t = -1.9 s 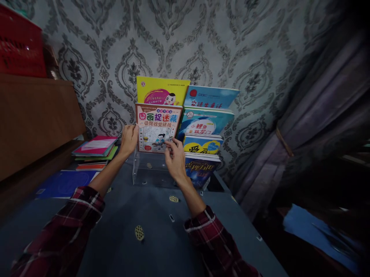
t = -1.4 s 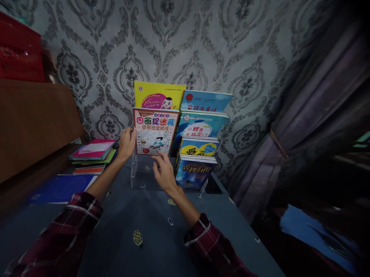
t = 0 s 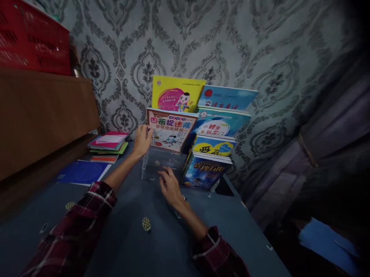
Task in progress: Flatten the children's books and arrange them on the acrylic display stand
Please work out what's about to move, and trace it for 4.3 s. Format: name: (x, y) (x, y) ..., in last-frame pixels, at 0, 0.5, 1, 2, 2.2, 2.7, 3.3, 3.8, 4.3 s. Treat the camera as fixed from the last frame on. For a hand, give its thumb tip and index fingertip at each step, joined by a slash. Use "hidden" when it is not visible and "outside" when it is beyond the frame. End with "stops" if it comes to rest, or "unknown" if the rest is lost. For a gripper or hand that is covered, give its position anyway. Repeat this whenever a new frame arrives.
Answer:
left hand: (151, 129)/(150, 132) (151, 132)/(151, 132) (144, 143)/(143, 137) (131, 119)/(134, 122) (141, 90)/(151, 98) (149, 88)/(163, 100) (125, 130)/(121, 132) (113, 150)/(116, 146) (108, 152)/(112, 150)
right hand: (161, 178)/(155, 173) (160, 183)/(154, 178) (157, 190)/(150, 187) stops

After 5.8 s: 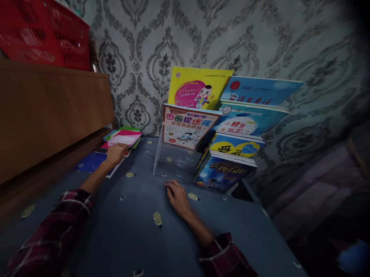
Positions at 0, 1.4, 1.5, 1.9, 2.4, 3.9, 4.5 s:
pink picture book with fox and tiger: (123, 140) (121, 158) (122, 169) (133, 202) (135, 204) (143, 218) (143, 218)
left hand: (126, 149)/(128, 149) (111, 133)/(107, 137) (120, 138)/(115, 142) (153, 164)/(145, 168) (124, 181)/(126, 178) (136, 191)/(144, 186) (139, 189)/(145, 182)
right hand: (168, 188)/(161, 186) (167, 187)/(161, 182) (165, 187)/(161, 179) (158, 193)/(154, 185) (154, 199)/(149, 198) (148, 212)/(146, 199) (143, 198)/(145, 185)

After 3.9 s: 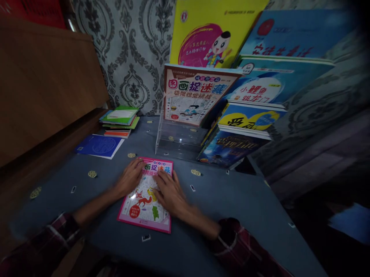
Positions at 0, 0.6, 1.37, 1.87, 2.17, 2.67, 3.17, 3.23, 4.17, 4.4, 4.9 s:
green booklet with white label: (121, 115) (121, 115) (121, 115) (121, 115) (121, 115) (124, 109) (123, 106) (123, 106) (123, 112) (125, 109) (123, 107)
left hand: (140, 170)/(147, 165) (142, 168)/(147, 161) (141, 167)/(150, 160) (126, 136)/(126, 131) (124, 125)/(126, 121) (118, 109)/(118, 112) (115, 108)/(114, 109) (114, 107)/(113, 108) (121, 122)/(123, 118) (119, 116)/(118, 114) (117, 109)/(115, 110)
right hand: (152, 188)/(150, 177) (147, 176)/(147, 164) (152, 175)/(155, 163) stops

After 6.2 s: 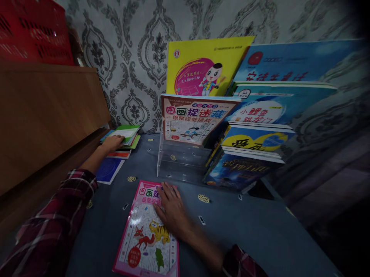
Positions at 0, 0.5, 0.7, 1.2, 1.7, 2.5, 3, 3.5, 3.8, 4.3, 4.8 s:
left hand: (125, 145)/(124, 140) (118, 129)/(117, 129) (119, 131)/(117, 130) (120, 140)/(121, 138) (119, 149)/(123, 141) (115, 132)/(114, 133) (130, 155)/(132, 151) (142, 191)/(146, 182) (144, 185)/(147, 179) (176, 115)/(170, 106) (175, 106)/(171, 106)

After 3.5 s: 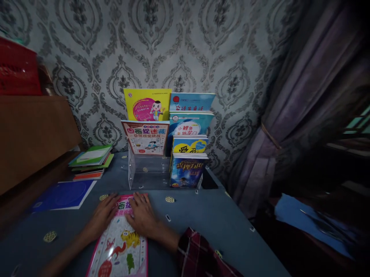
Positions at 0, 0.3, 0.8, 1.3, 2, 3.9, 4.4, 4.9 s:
left hand: (116, 206)/(121, 197) (117, 199)/(121, 193) (136, 134)/(133, 128) (137, 127)/(135, 127) (136, 135)/(137, 132) (133, 134)/(133, 135) unknown
right hand: (125, 214)/(128, 199) (125, 212)/(128, 198) (130, 211)/(128, 203) (130, 209)/(128, 203) (130, 211)/(128, 202) (172, 147)/(166, 145) (145, 201)/(139, 200) (128, 213)/(125, 204)

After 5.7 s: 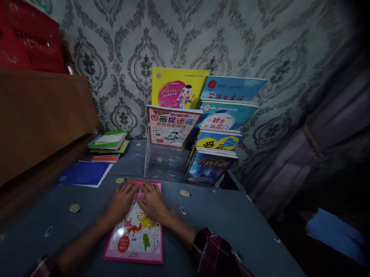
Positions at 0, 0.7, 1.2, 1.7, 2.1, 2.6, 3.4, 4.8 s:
left hand: (129, 195)/(139, 186) (129, 194)/(139, 186) (130, 194)/(138, 185) (131, 194)/(138, 185) (134, 215)/(137, 201) (136, 248)/(142, 229) outside/(142, 264) (132, 189)/(133, 186)
right hand: (136, 199)/(137, 186) (141, 199)/(143, 185) (149, 205)/(151, 190) (146, 241)/(149, 210) (143, 267)/(147, 217) outside/(146, 224) outside/(154, 266) (150, 203)/(151, 190)

